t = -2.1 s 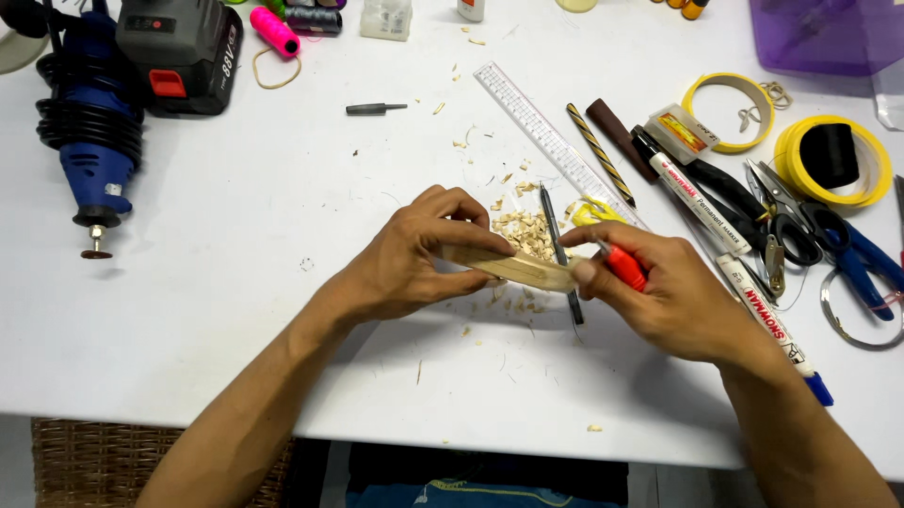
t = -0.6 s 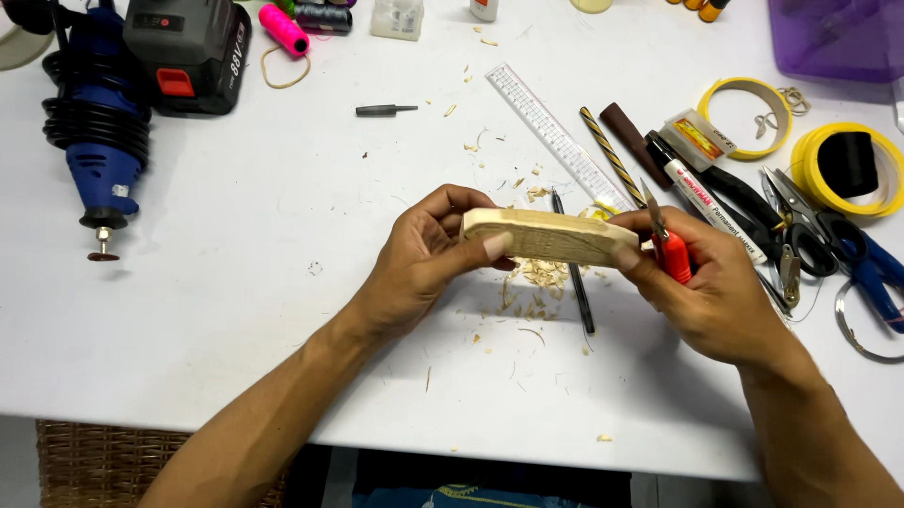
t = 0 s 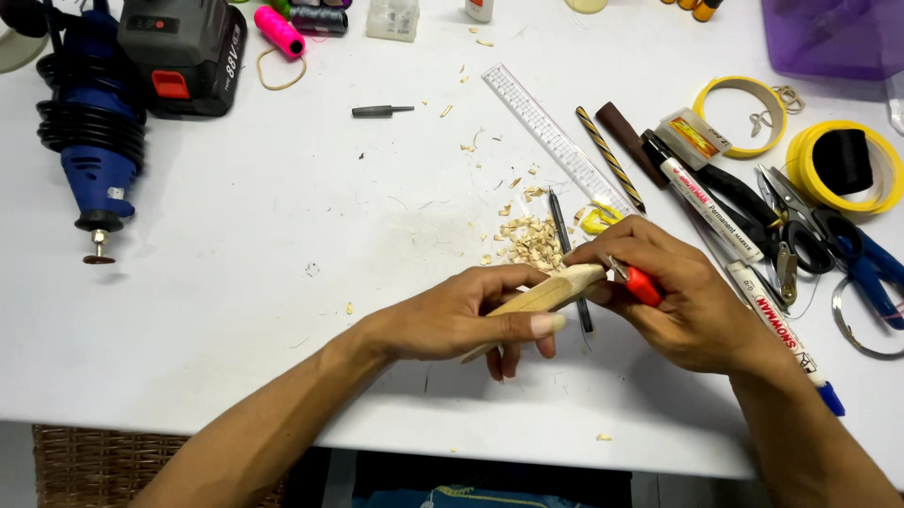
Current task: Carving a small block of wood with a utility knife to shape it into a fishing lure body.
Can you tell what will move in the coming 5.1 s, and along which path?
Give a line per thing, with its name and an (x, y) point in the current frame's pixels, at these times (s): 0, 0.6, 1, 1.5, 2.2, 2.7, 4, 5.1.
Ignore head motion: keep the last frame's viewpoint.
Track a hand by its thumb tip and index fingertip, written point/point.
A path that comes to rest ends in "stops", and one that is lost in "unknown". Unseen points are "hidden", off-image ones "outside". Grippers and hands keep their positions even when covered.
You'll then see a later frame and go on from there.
small wooden block: (537, 303) (508, 286) (514, 280) (524, 272) (528, 271) (523, 272) (534, 262) (533, 263)
red-handled utility knife: (640, 284) (624, 252) (589, 292) (586, 296) (591, 293) (585, 295) (596, 293) (595, 292)
left hand: (551, 327)/(561, 319) (509, 272)/(546, 278) (526, 293)/(537, 261) (526, 298)/(535, 227) (533, 287)/(541, 222) (550, 334)/(523, 207) (547, 296)/(540, 218) (558, 308)/(534, 211)
right hand: (596, 291)/(573, 258) (639, 240)/(592, 210) (559, 298)/(560, 224) (554, 303)/(566, 222) (558, 294)/(562, 222) (556, 303)/(585, 206) (559, 297)/(585, 209) (557, 300)/(586, 201)

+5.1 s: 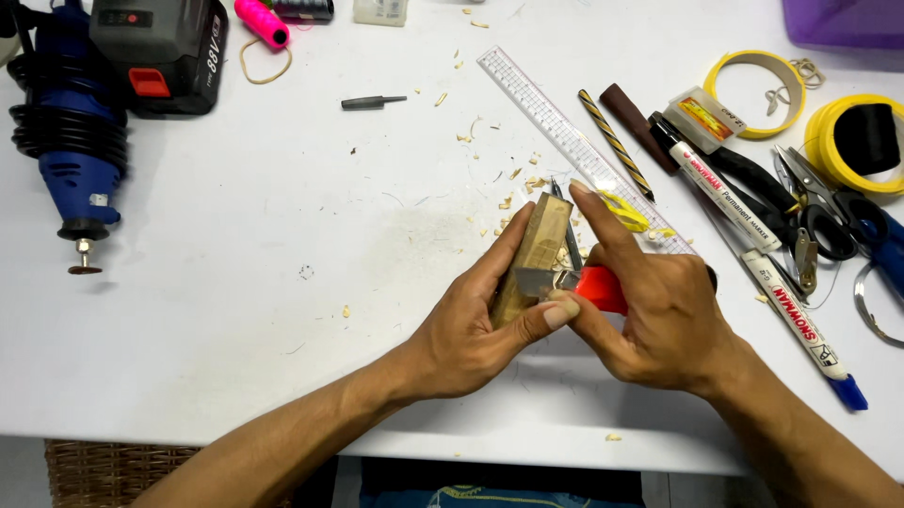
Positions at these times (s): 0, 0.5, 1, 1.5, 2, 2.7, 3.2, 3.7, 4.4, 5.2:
red-handled utility knife: (599, 288) (603, 292) (599, 286) (603, 294) (600, 290) (592, 289) (601, 288) (598, 288) (595, 287) (612, 225)
left hand: (560, 308)/(533, 204) (549, 309)/(529, 206) (544, 297)/(528, 219) (553, 311)/(532, 207) (545, 299)/(528, 215) (553, 301)/(531, 223) (560, 306)/(532, 206) (535, 290)/(523, 214) (539, 287)/(528, 232) (540, 295)/(528, 208)
right hand: (559, 297)/(588, 191) (563, 301)/(589, 191) (561, 292)/(575, 206) (563, 306)/(587, 193) (562, 294)/(579, 204) (551, 296)/(576, 207) (564, 294)/(589, 197) (560, 290)/(576, 202) (557, 286)/(565, 213) (628, 231)/(604, 272)

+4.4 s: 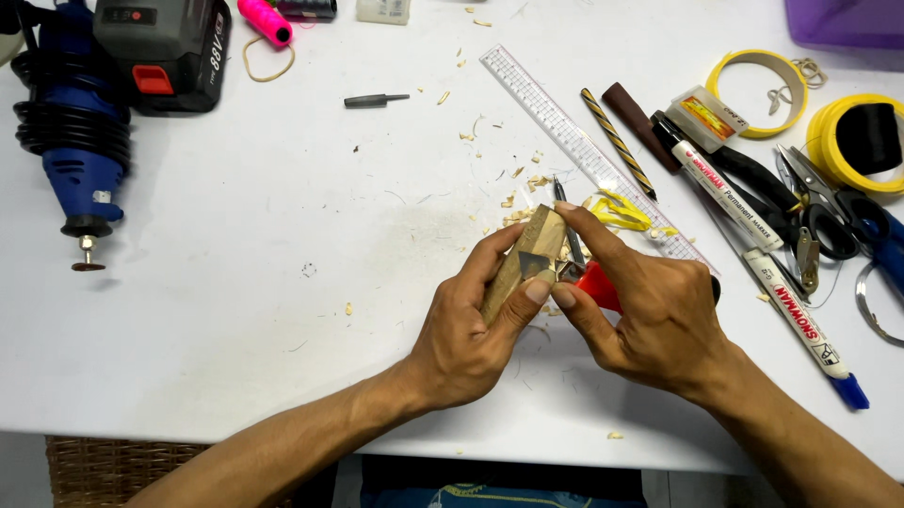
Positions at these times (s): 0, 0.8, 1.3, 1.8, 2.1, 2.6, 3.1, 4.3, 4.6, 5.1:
red-handled utility knife: (597, 285) (615, 224) (589, 288) (593, 292) (590, 291) (586, 284) (595, 286) (609, 281) (608, 286) (598, 296)
left hand: (542, 285)/(531, 230) (543, 293)/(530, 207) (542, 313)/(532, 202) (546, 298)/(532, 215) (550, 299)/(532, 236) (548, 288)/(530, 240) (565, 308)/(551, 226) (564, 299)/(547, 242) (567, 321)/(549, 222) (559, 309)/(555, 221)
right hand: (559, 284)/(568, 211) (631, 229)/(606, 271) (552, 294)/(590, 191) (556, 297)/(584, 201) (552, 293)/(579, 207) (553, 285)/(570, 204) (561, 292)/(588, 190) (576, 278)/(599, 189) (570, 293)/(614, 181) (562, 306)/(588, 196)

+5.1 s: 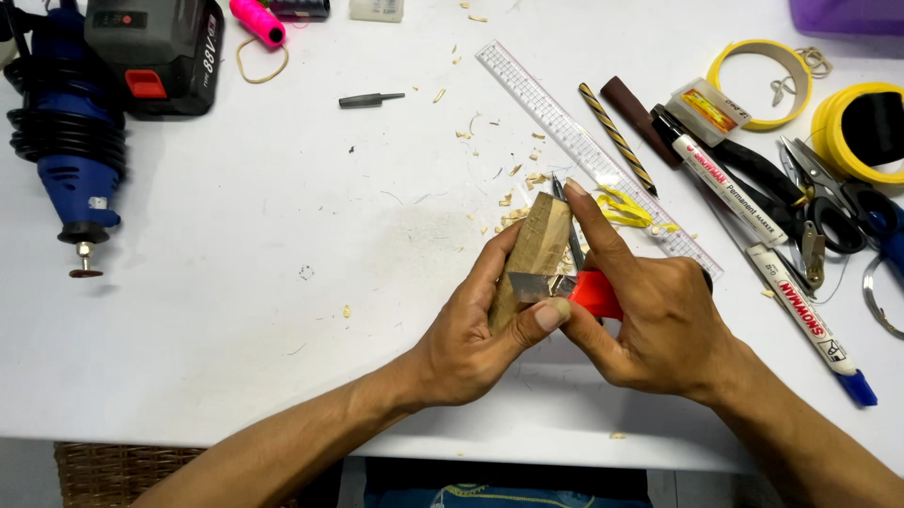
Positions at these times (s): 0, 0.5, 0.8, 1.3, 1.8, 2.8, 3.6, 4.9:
left hand: (554, 309)/(550, 218) (554, 304)/(544, 244) (555, 299)/(539, 248) (553, 308)/(537, 221) (549, 304)/(551, 208) (553, 306)/(546, 248) (557, 305)/(555, 246) (552, 308)/(563, 234)
right hand: (559, 304)/(583, 193) (545, 301)/(573, 205) (548, 297)/(571, 203) (602, 275)/(564, 198) (558, 302)/(589, 192) (548, 303)/(578, 206) (558, 305)/(590, 191) (556, 309)/(577, 206)

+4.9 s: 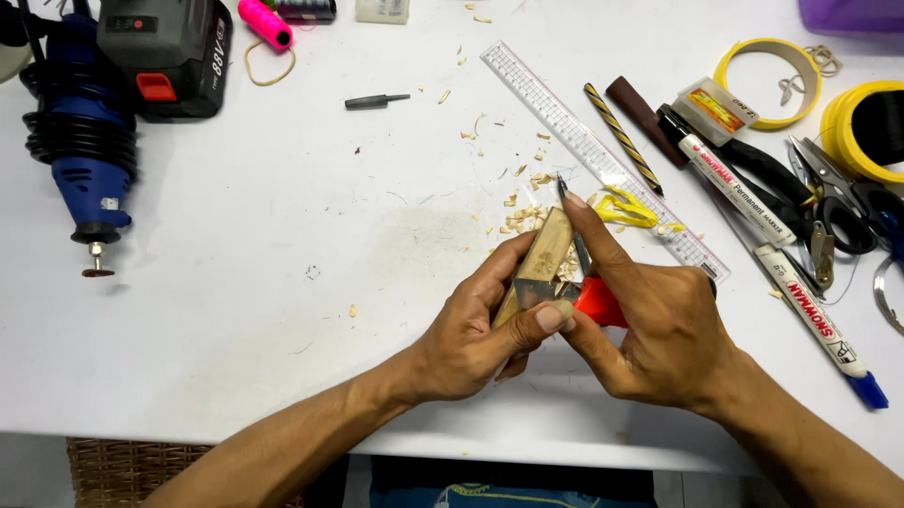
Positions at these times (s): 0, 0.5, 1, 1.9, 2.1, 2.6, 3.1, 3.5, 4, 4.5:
red-handled utility knife: (599, 301) (595, 300) (631, 260) (590, 301) (596, 302) (596, 304) (591, 297) (590, 292) (614, 279) (597, 297)
left hand: (556, 308)/(568, 235) (556, 303)/(562, 259) (556, 303)/(555, 237) (552, 321)/(572, 231) (560, 310)/(574, 228) (559, 317)/(566, 224) (557, 300)/(565, 267) (557, 294)/(540, 292) (565, 296)/(564, 243) (546, 299)/(560, 224)
right hand: (561, 309)/(582, 207) (555, 301)/(574, 216) (605, 254)/(629, 159) (558, 314)/(581, 207) (562, 311)/(579, 209) (560, 319)/(580, 208) (556, 299)/(570, 214) (556, 291)/(564, 213) (583, 281)/(608, 174) (563, 305)/(572, 206)

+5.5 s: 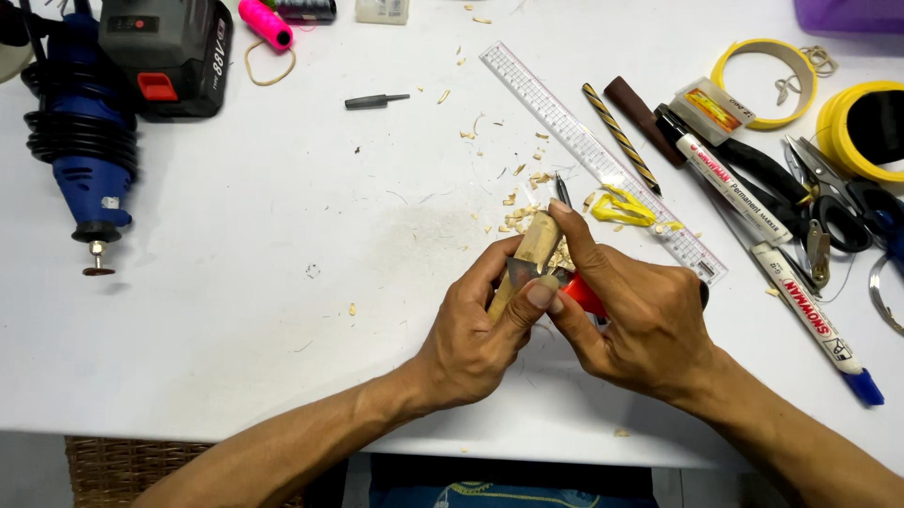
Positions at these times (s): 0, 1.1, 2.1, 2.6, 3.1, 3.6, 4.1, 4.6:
small wooden block: (524, 262) (529, 263) (520, 264) (520, 276) (515, 305) (511, 315) (528, 269) (541, 275)
red-handled utility knife: (582, 294) (587, 291) (576, 294) (626, 245) (661, 248) (631, 275) (670, 242) (650, 261)
left hand: (546, 285)/(550, 256) (533, 299)/(555, 251) (536, 280)/(546, 277) (489, 256)/(548, 252) (479, 218)/(567, 281) (491, 213)/(539, 324) (539, 300)/(549, 257) (508, 286)/(548, 225)
right hand: (550, 288)/(562, 209) (555, 301)/(569, 202) (543, 288)/(554, 212) (608, 243)/(629, 150) (609, 245)/(614, 182) (577, 274)/(574, 282) (617, 227)/(614, 214) (593, 255)/(579, 246)

